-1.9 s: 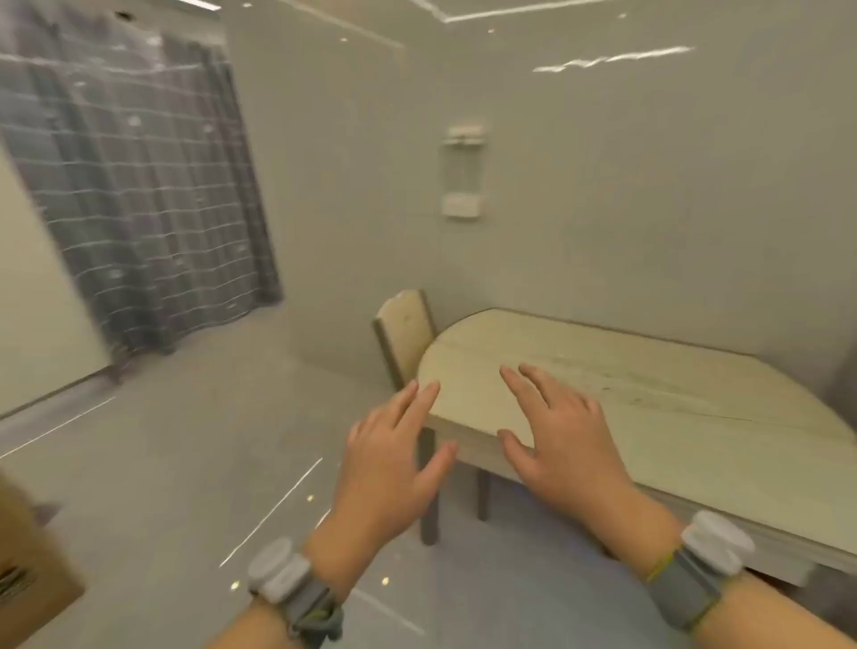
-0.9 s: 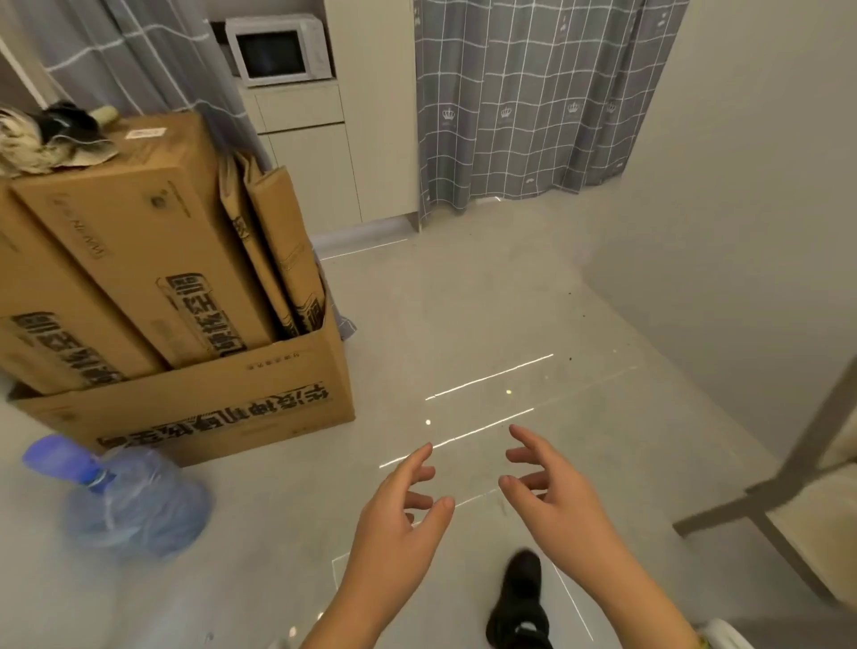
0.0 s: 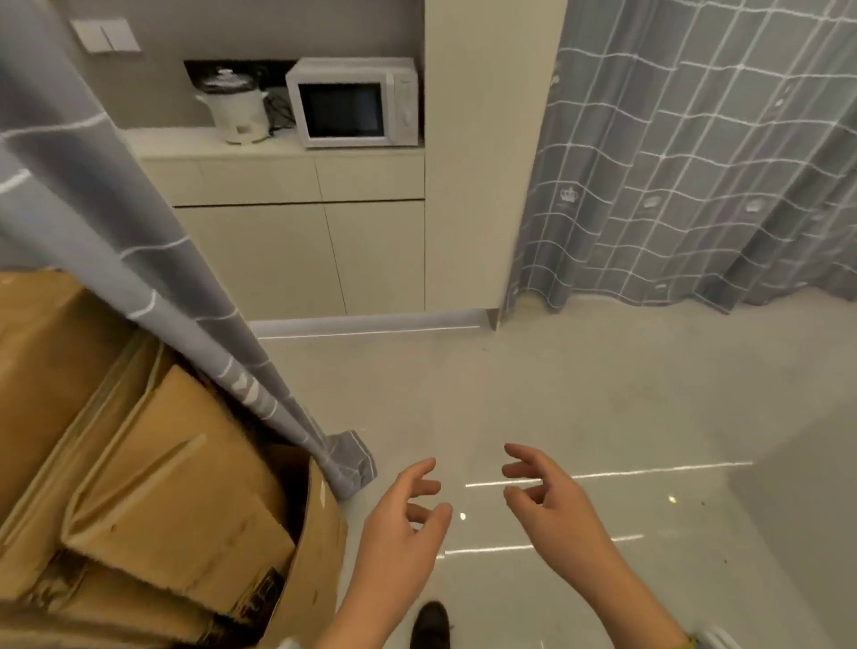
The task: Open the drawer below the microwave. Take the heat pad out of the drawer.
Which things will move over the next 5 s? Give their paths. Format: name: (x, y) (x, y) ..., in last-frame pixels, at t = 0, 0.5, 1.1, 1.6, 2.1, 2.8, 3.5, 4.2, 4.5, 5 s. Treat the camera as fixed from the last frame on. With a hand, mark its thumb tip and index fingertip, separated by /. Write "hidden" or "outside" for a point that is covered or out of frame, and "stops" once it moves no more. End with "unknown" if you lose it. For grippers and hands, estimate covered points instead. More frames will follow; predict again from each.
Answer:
cream cabinet drawer: (371, 177) (371, 177) (371, 177) (371, 177) (371, 184) (369, 187) (360, 178) (357, 151) stops
gray round heat pad: hidden hidden hidden hidden hidden (374, 164) (373, 185) (395, 145) (408, 149) (464, 160)
green round heat pad: hidden hidden hidden hidden hidden (368, 174) (361, 197) (389, 152) (402, 160) (450, 174)
pink round heat pad: hidden hidden hidden hidden hidden (369, 179) (369, 205) (390, 159) (405, 169) (448, 185)
left hand: (448, 498)/(437, 456) (428, 260)/(425, 244) (382, 172)/(379, 163) (346, 164)/(342, 149) (344, 165)/(339, 150) (350, 189)/(335, 192) (351, 197)/(336, 199) (345, 169)/(338, 169) (347, 161)/(341, 177) (414, 169)/(403, 181)
right hand: (512, 491)/(502, 449) (474, 255)/(470, 241) (429, 180)/(426, 180) (425, 183)/(418, 195) (424, 191)/(416, 202) (435, 158)/(426, 170) (378, 183)/(385, 194) (405, 154)/(406, 150) (417, 153)/(416, 161) (471, 166)/(472, 173)

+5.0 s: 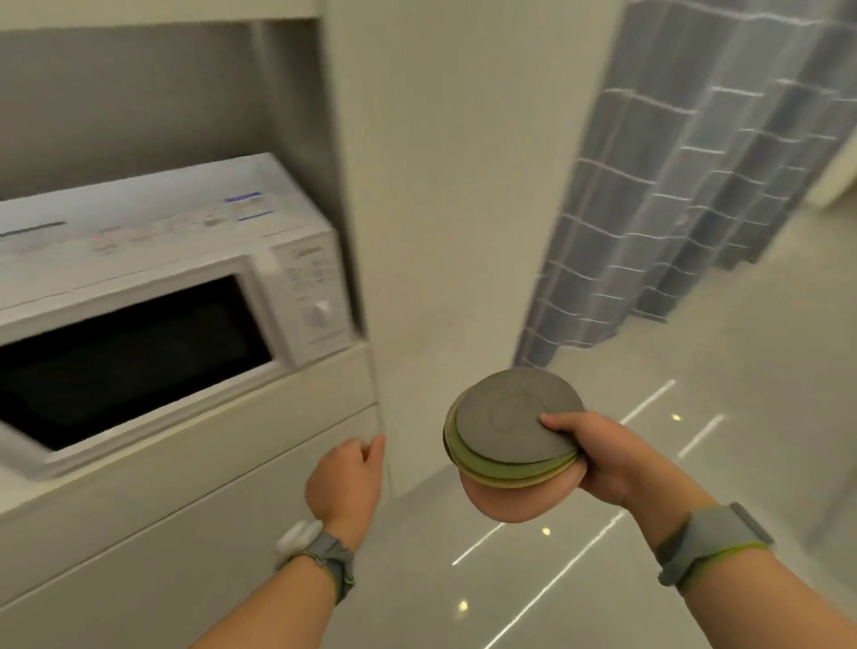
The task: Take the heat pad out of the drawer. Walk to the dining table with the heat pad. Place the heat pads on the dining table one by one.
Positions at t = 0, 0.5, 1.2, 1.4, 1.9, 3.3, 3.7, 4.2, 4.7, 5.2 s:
gray round heat pad: (517, 415) outside hidden hidden hidden hidden hidden hidden hidden hidden
green round heat pad: (506, 464) outside hidden hidden hidden hidden hidden hidden hidden hidden
pink round heat pad: (517, 498) outside hidden hidden hidden hidden hidden hidden hidden hidden
left hand: (377, 437)/(367, 478) outside unknown
right hand: (537, 421)/(525, 419) outside unknown

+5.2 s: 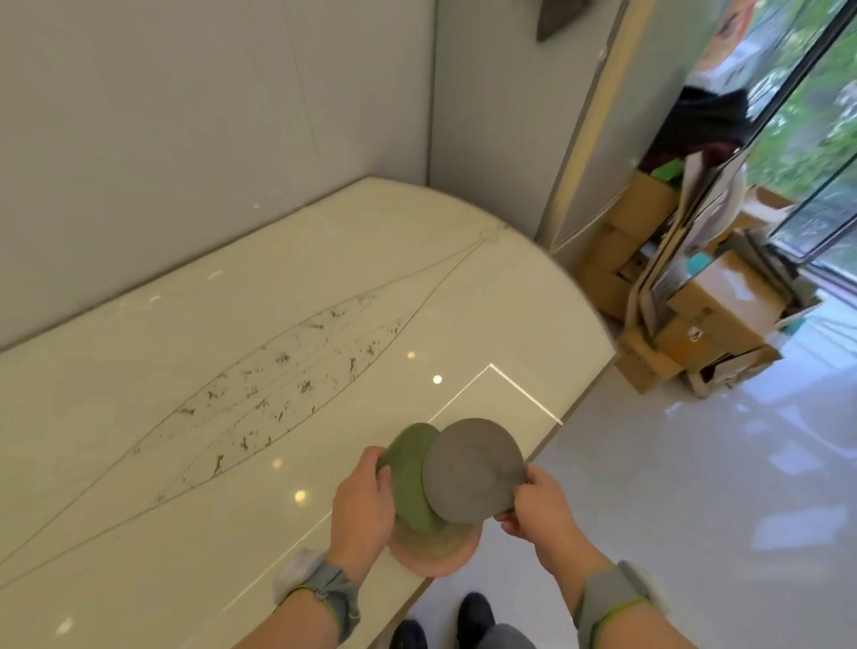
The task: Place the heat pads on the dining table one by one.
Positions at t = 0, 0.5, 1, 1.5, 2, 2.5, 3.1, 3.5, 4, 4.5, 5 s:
gray round heat pad: (473, 470) (468, 312) (457, 276) stops
green round heat pad: (414, 476) (370, 297) (346, 233) (343, 242) (341, 250) stops
taupe round heat pad: (434, 538) (434, 538) (434, 538) (434, 538) (434, 538) (422, 515) (454, 475) (478, 470) (434, 442) (246, 404) (100, 366)
mustard yellow round heat pad: hidden hidden hidden hidden hidden (443, 559) (425, 515) (432, 511) (394, 504) (87, 543) (9, 591)
left hand: (383, 470)/(394, 465) (341, 333)/(341, 306) (334, 263)/(321, 250) (330, 263)/(316, 267) (335, 344)/(320, 342) (376, 543)/(360, 526) (408, 520)/(365, 515) (416, 525)/(382, 521) (351, 522)/(361, 509) (62, 618)/(45, 592) outside
right hand: (519, 505)/(497, 484) (502, 333)/(485, 316) (476, 290)/(472, 275) (473, 286)/(477, 283) (447, 365)/(438, 362) (429, 489)/(436, 452) (490, 442)/(492, 438) (525, 444)/(514, 438) (479, 423)/(457, 416) (274, 385)/(255, 384) (131, 358)/(115, 350)

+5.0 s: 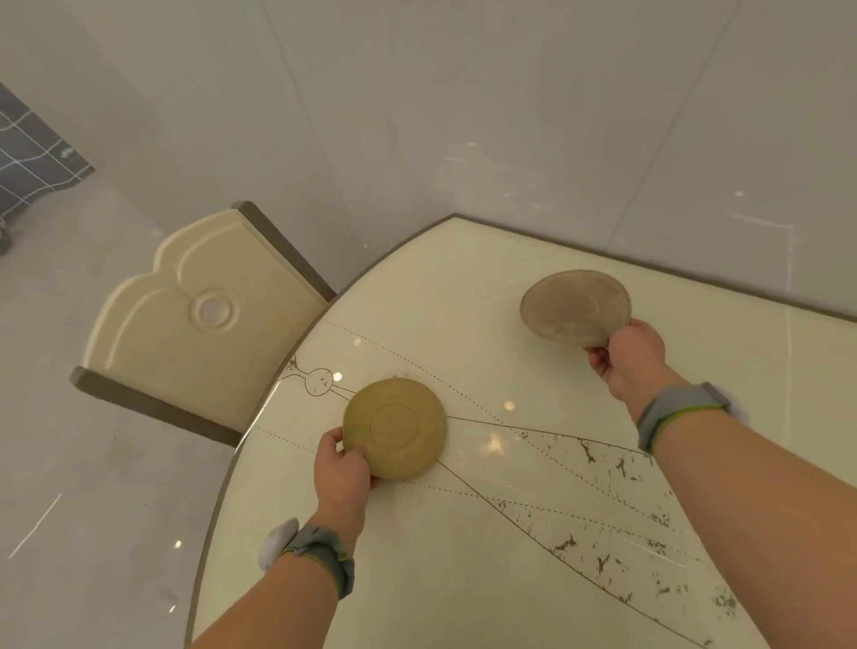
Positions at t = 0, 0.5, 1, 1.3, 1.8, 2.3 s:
left hand: (352, 452)/(354, 429) (362, 469)/(345, 449) outside outside outside outside
right hand: (617, 346)/(608, 318) (623, 361)/(619, 341) outside outside outside outside

